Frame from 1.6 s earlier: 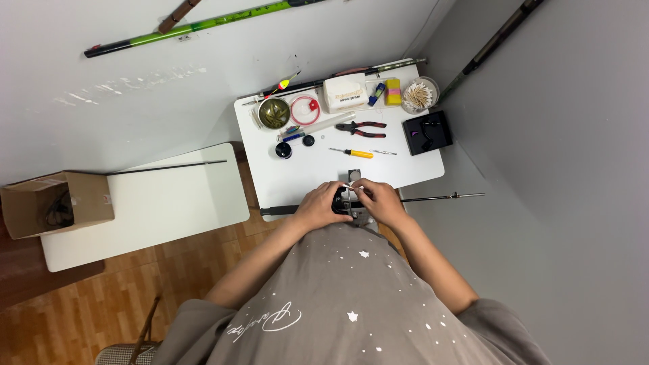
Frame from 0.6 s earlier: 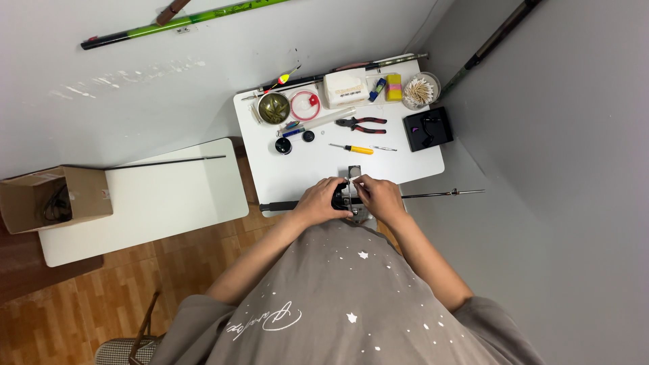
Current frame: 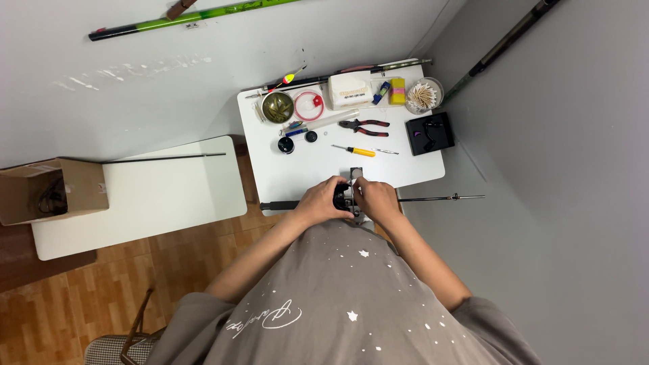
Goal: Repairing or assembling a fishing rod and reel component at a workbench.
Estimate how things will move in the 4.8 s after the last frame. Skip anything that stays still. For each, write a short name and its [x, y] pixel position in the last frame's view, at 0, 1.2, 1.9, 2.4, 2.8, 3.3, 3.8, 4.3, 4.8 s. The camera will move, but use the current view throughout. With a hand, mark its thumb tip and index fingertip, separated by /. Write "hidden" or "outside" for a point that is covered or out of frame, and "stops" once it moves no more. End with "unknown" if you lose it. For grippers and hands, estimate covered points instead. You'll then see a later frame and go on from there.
cotton swab: [354, 182] [347, 191] [349, 192] [355, 187] [357, 187] [356, 185] [348, 185] [344, 193] [347, 187]
right hand: [356, 190]/[359, 188] [352, 195]/[351, 190] [355, 196]/[351, 191] [355, 187]/[358, 186] [360, 187]/[361, 184] [358, 186]/[360, 182] [350, 188]/[349, 185] [352, 197]/[348, 192] [348, 188]/[346, 184]

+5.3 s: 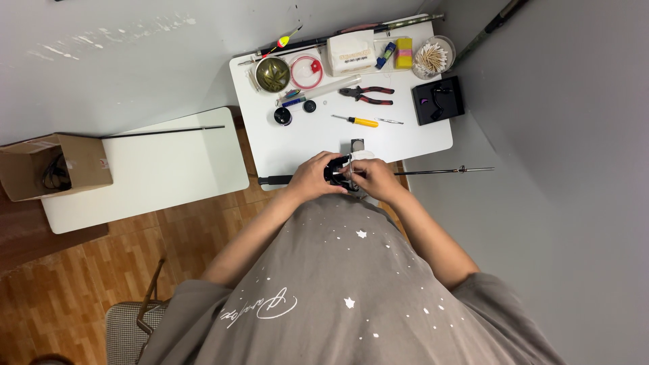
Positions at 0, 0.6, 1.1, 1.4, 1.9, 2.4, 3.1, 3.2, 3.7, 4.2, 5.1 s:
cotton swab: [344, 171] [352, 174] [351, 174] [352, 166] [360, 162] [347, 167] [347, 162] [350, 161] [349, 158] [353, 156] [362, 159]
left hand: [345, 193]/[340, 156] [345, 191]/[337, 153] [345, 187]/[337, 151] [344, 189]/[338, 155] [340, 173]/[336, 157] [336, 164]/[335, 151] [334, 162]/[334, 153] stops
right hand: [351, 177]/[344, 170] [355, 180]/[355, 177] [357, 178]/[355, 176] [354, 168]/[350, 164] [356, 165]/[355, 166] [351, 171]/[348, 166] [351, 166]/[349, 162] [354, 163]/[352, 158] [352, 163]/[352, 160] [356, 161]/[356, 157] [365, 161]/[365, 160]

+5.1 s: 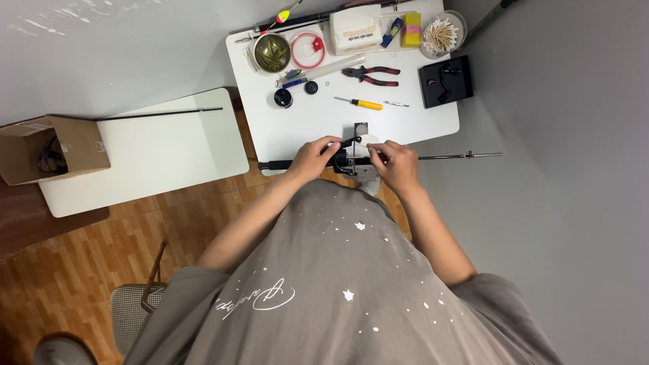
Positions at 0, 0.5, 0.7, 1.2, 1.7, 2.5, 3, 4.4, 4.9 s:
cotton swab: [368, 147] [373, 145] [376, 143] [374, 145] [364, 146] [356, 162] [363, 168] [351, 164] [349, 161]
right hand: [371, 149]/[370, 148] [376, 146]/[374, 143] [380, 144]/[378, 142] [378, 145]/[375, 144] [368, 147]/[368, 145] [365, 164]/[365, 162] [371, 171]/[367, 167] [354, 169]/[354, 166] [352, 168]/[352, 166]

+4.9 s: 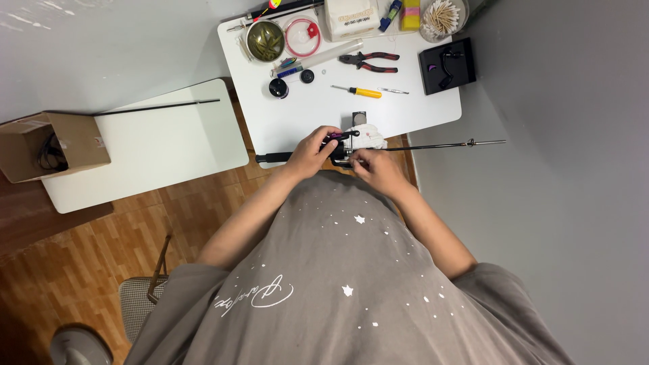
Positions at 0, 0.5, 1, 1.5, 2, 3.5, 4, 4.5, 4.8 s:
cotton swab: [350, 156] [345, 148] [346, 147] [344, 149] [346, 155] [360, 149] [357, 146] [351, 148] [346, 139]
right hand: [354, 163]/[354, 161] [353, 153]/[353, 150] [355, 151]/[356, 148] [355, 155]/[355, 153] [355, 159]/[355, 159] [366, 157]/[368, 155] [362, 157]/[366, 153] [359, 153]/[359, 148] [348, 141]/[347, 137]

